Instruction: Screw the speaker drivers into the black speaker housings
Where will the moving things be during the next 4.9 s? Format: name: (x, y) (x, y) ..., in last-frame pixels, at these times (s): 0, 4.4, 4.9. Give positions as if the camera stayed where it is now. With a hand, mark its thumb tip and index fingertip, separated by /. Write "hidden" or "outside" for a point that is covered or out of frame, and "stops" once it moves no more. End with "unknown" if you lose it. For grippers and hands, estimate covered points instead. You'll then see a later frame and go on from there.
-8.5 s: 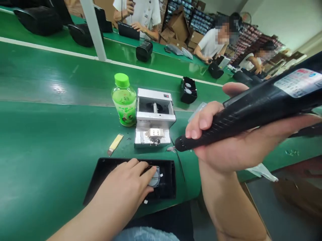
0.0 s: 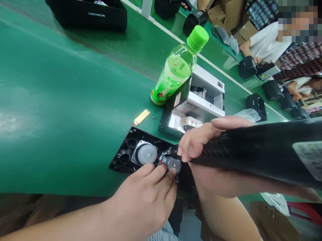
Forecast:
left hand: (172, 190)/(176, 180) (128, 201)/(141, 188) (125, 200)/(142, 186)

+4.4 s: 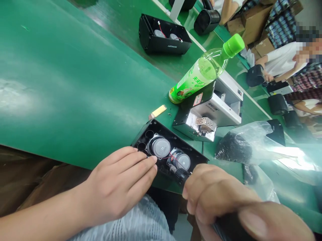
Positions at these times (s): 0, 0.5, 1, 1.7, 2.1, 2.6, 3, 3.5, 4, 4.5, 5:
black electric screwdriver: hidden hidden hidden outside outside outside outside (292, 132) hidden outside outside
left hand: (145, 180)/(156, 172) (144, 178)/(157, 171) (160, 148)/(162, 140) (164, 142)/(165, 143) (165, 143)/(166, 145) (161, 145)/(166, 145) (154, 143)/(164, 146) (153, 146)/(163, 146) (155, 146)/(164, 142) (166, 147)/(168, 141) (161, 150)/(165, 142)

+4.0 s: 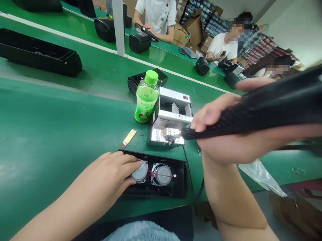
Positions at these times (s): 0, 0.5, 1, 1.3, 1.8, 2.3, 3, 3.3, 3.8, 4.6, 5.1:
black electric screwdriver: (267, 109) (248, 97) (241, 89) (236, 89) (244, 94) (238, 89) (256, 110) (272, 214) (209, 211) outside (224, 213)
left hand: (135, 174)/(143, 166) (138, 174)/(142, 166) (135, 178)/(140, 168) (135, 178)/(139, 168) (135, 177)/(139, 167) (133, 177)/(140, 167) (132, 177)/(140, 166) (134, 176)/(143, 171) (135, 178)/(142, 172) (135, 179)/(142, 174) (122, 170)/(115, 144)

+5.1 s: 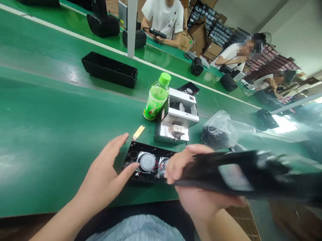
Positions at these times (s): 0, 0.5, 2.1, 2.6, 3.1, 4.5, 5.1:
black electric screwdriver: (229, 174) (235, 87) (207, 119) (210, 117) (213, 115) (183, 118) (185, 121)
black speaker housing with two drivers: (157, 165) (165, 166) (162, 165) (161, 160) (161, 160) (161, 163) (162, 163)
left hand: (134, 159)/(128, 136) (146, 167)/(141, 143) (148, 162)/(154, 152) (153, 163)/(157, 169) (154, 175)/(132, 135) (159, 179)/(143, 139) (158, 179)/(143, 140)
right hand: (249, 203)/(194, 150) (265, 90)/(208, 86) (269, 80)/(201, 91) unknown

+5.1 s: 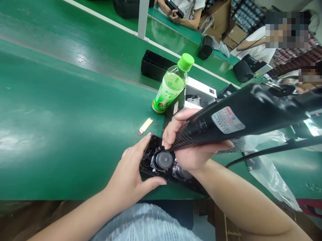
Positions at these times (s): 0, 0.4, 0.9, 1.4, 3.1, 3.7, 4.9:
black electric screwdriver: (224, 122) (215, 126) outside outside hidden (225, 143) (213, 197)
black speaker housing with two drivers: (173, 165) (174, 164) (182, 167) (184, 165) (177, 172) (173, 173) (171, 172)
left hand: (165, 179)/(151, 134) (163, 177)/(150, 134) (159, 175)/(152, 137) (163, 177)/(153, 137) (161, 171)/(162, 152) (163, 181)/(158, 144) (162, 183)/(159, 147)
right hand: (257, 147)/(178, 118) (220, 152)/(172, 120) unknown

